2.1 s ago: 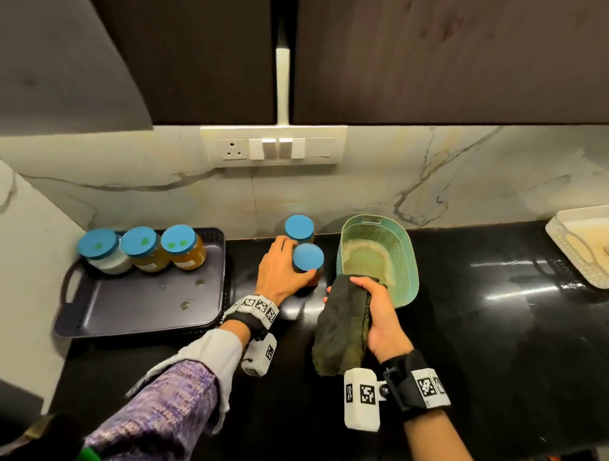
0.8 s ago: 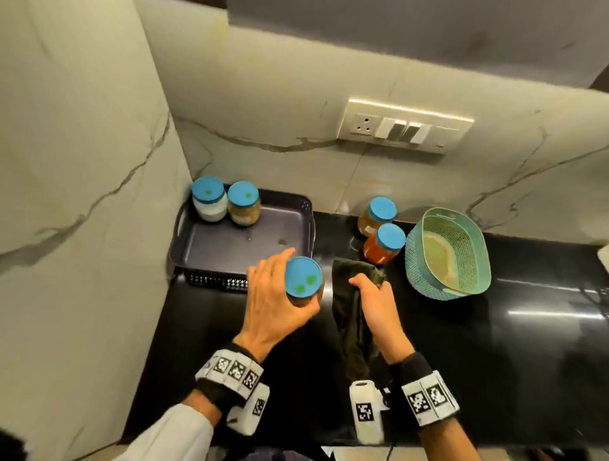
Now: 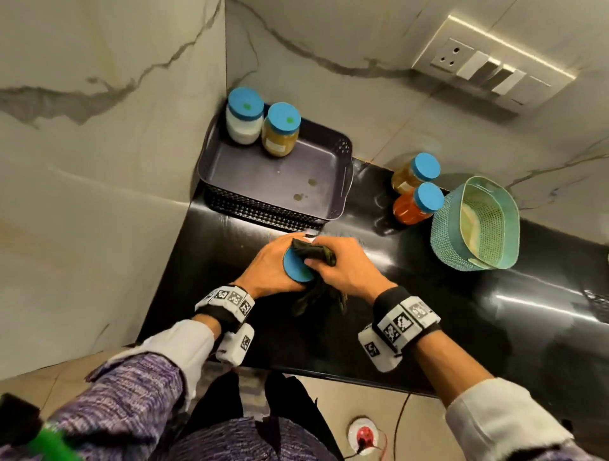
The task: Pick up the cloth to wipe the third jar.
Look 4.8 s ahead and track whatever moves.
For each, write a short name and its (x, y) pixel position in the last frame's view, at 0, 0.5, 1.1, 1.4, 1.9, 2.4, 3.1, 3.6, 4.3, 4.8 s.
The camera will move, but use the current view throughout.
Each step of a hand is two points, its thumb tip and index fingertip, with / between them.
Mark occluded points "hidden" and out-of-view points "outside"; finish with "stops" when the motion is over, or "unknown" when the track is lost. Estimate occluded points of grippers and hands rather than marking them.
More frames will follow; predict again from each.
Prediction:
dark olive cloth: (317, 276) (281, 288) (296, 298) (286, 297) (288, 298) (284, 271) (279, 251) (355, 290) (329, 257) (329, 260)
blue-lidded jar of orange-yellow powder: (298, 267) (295, 265) (292, 263) (295, 262) (300, 260) (305, 258) hidden hidden (311, 278) (308, 275)
left hand: (309, 280)/(310, 238) (296, 253)/(300, 262) (309, 265)/(310, 250) (295, 252)/(301, 262) (281, 260)/(290, 256) (292, 255)/(297, 242) (295, 237)/(308, 236) (314, 281)/(312, 256) (324, 286)/(325, 266) (319, 277)/(324, 256)
right hand: (309, 263)/(306, 255) (281, 247)/(284, 245) (308, 257)/(313, 252) (284, 257)/(286, 250) (268, 259)/(273, 245) (271, 274)/(273, 264) (265, 250)/(277, 250) (289, 259)/(301, 260) (317, 250)/(329, 255) (318, 254)/(328, 257)

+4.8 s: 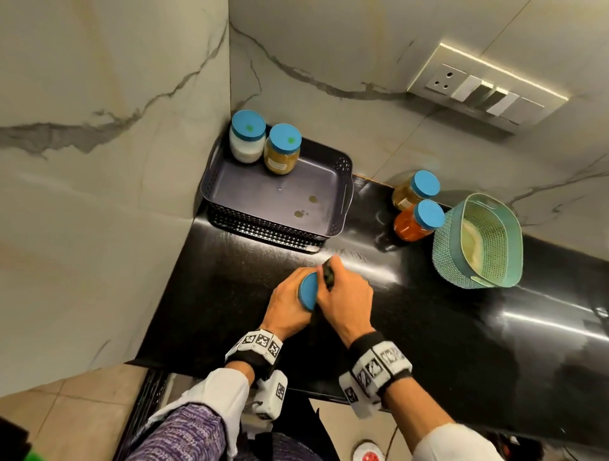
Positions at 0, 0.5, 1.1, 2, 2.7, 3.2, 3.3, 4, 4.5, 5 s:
dark olive cloth: (328, 278) (332, 279) (343, 295) (341, 227) (340, 226) (380, 256) (389, 237) (348, 215) (352, 225) (405, 222)
blue-lidded jar of orange-yellow powder: (307, 293) (307, 293) (311, 274) (299, 221) (307, 200) (349, 200) (345, 191) (320, 187) (321, 197) (355, 202)
left hand: (318, 294)/(323, 274) (325, 295)/(317, 273) (332, 286)/(315, 256) (334, 178)/(322, 177) (347, 141)/(323, 144) (380, 170)/(356, 150) (388, 154)/(367, 136) (373, 152)/(352, 138) (382, 155)/(348, 146) (399, 176)/(385, 136)
right hand: (317, 272)/(327, 275) (322, 270)/(332, 275) (355, 240)/(358, 259) (327, 208)/(326, 177) (345, 174)/(335, 151) (359, 229)/(385, 158) (336, 225)/(384, 147) (299, 228)/(374, 137) (300, 232)/(373, 142) (336, 233)/(397, 132)

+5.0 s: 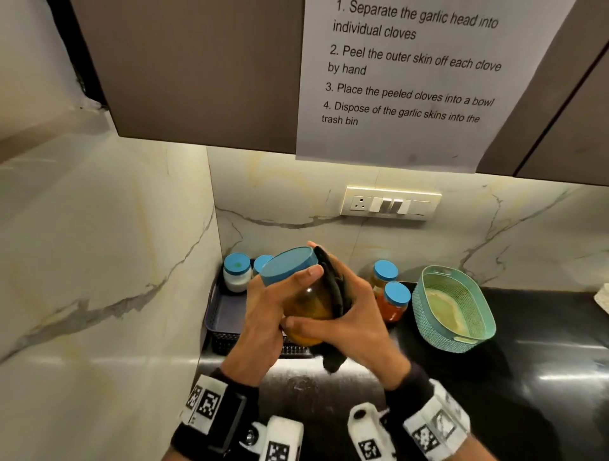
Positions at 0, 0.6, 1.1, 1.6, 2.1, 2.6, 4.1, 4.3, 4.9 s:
dark olive cloth: (333, 299) (310, 307) (317, 296) (333, 303) (310, 309) (293, 312) (334, 297) (329, 313) (316, 302)
blue-lidded jar of orange-yellow powder: (301, 296) (288, 291) (289, 288) (301, 291) (288, 293) (276, 299) (294, 299) (295, 303) (284, 300)
left hand: (312, 276)/(309, 256) (305, 268)/(295, 258) (308, 264)/(294, 255) (317, 273)/(319, 256) (307, 271)/(300, 256) (293, 264)/(289, 266) (299, 256)/(285, 263) (308, 262)/(284, 262) (297, 264)/(270, 256)
right hand: (295, 318)/(313, 253) (277, 322)/(307, 258) (285, 316)/(308, 250) (289, 321)/(321, 253) (276, 326)/(306, 256) (272, 330)/(292, 262) (319, 291)/(319, 265) (326, 287)/(317, 280) (282, 324)/(300, 268)

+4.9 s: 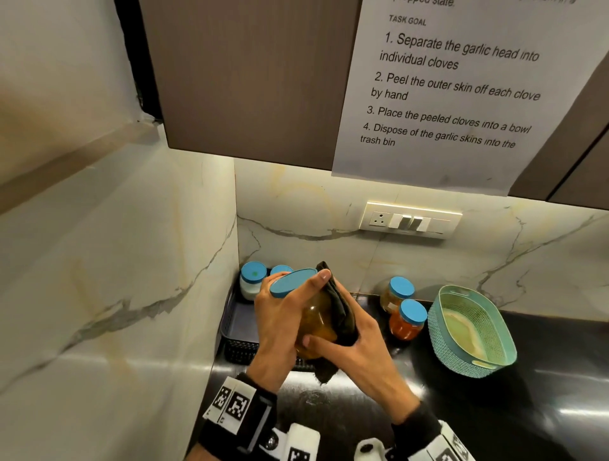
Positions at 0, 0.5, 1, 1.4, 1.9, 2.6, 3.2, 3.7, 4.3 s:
dark olive cloth: (340, 316) (322, 316) (351, 308) (343, 296) (340, 300) (330, 297) (316, 298) (344, 323) (345, 302)
blue-lidded jar of orange-yellow powder: (308, 312) (299, 305) (318, 295) (309, 292) (303, 294) (294, 293) (288, 294) (318, 290) (313, 294)
left hand: (325, 277)/(294, 267) (319, 269)/(304, 273) (328, 269)/(326, 257) (322, 270)/(313, 254) (307, 263)/(307, 256) (296, 258)/(293, 257) (294, 256)/(279, 259) (331, 255)/(313, 246) (322, 262)/(312, 255)
right hand: (305, 336)/(324, 281) (288, 339)/(323, 281) (327, 329)/(329, 266) (300, 323)/(335, 260) (295, 325)/(325, 262) (313, 302)/(321, 260) (288, 320)/(308, 260) (331, 322)/(326, 266) (306, 322)/(338, 261)

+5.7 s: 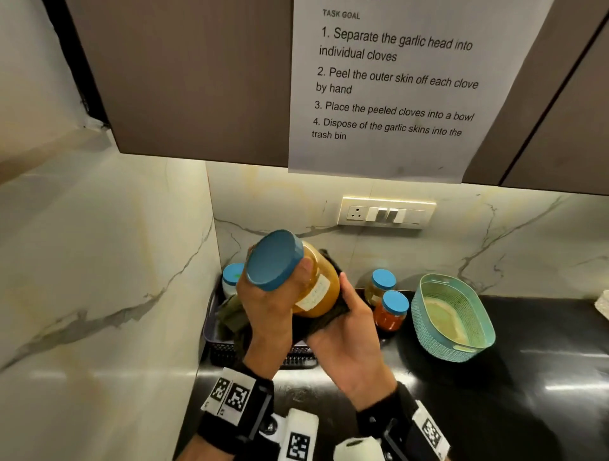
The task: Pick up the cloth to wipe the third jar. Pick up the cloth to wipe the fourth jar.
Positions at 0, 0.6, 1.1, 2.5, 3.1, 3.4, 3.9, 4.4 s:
dark olive cloth: (309, 321) (355, 338) (418, 380) (353, 329) (339, 340) (309, 390) (294, 431) (301, 436)
blue-lidded jar of orange-yellow powder: (296, 273) (329, 315) (396, 334) (405, 339) stops
blue-lidded jar of tan powder: hidden (269, 283) (269, 283) (270, 282) (312, 361) (300, 402) (304, 386) hidden
left hand: (312, 262)/(276, 244) (356, 312)/(326, 284) (427, 341)/(402, 312) (276, 283)/(266, 263) (328, 376)/(301, 338) (314, 407)/(302, 373) (296, 392)/(302, 377) (303, 391)/(304, 375)
right hand: (343, 273)/(310, 266) (369, 307)/(343, 303) (439, 346)/(417, 343) (359, 308)/(360, 302) (340, 346)/(337, 334) (300, 397)/(300, 388) (290, 410)/(288, 403) (288, 391)/(290, 383)

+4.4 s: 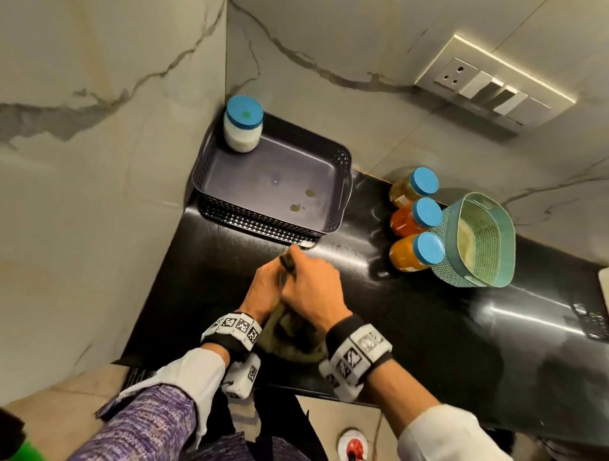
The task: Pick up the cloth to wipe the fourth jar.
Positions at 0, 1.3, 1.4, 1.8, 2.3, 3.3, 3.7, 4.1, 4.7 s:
dark olive cloth: (290, 323) (364, 259) (367, 252) (358, 224) (337, 231) (368, 216) (370, 197) (369, 187) (367, 200)
blue-lidded jar of tan powder: hidden (308, 252) (318, 246) (314, 242) (305, 217) (329, 186) (320, 186) (307, 173) (326, 151)
left hand: (299, 277)/(305, 262) (331, 250)/(306, 218) (339, 232)/(318, 205) (329, 175)/(325, 190) (327, 138)/(317, 173) (368, 111)/(371, 132) (376, 90)/(347, 112) (352, 75)/(338, 98) (345, 64)/(339, 93)
right hand: (285, 277)/(289, 270) (363, 227)/(360, 221) (360, 228)/(355, 212) (338, 228)/(351, 180) (323, 240)/(334, 178) (316, 228)/(382, 135) (339, 210)/(361, 122) (341, 192)/(347, 130) (315, 206)/(373, 126)

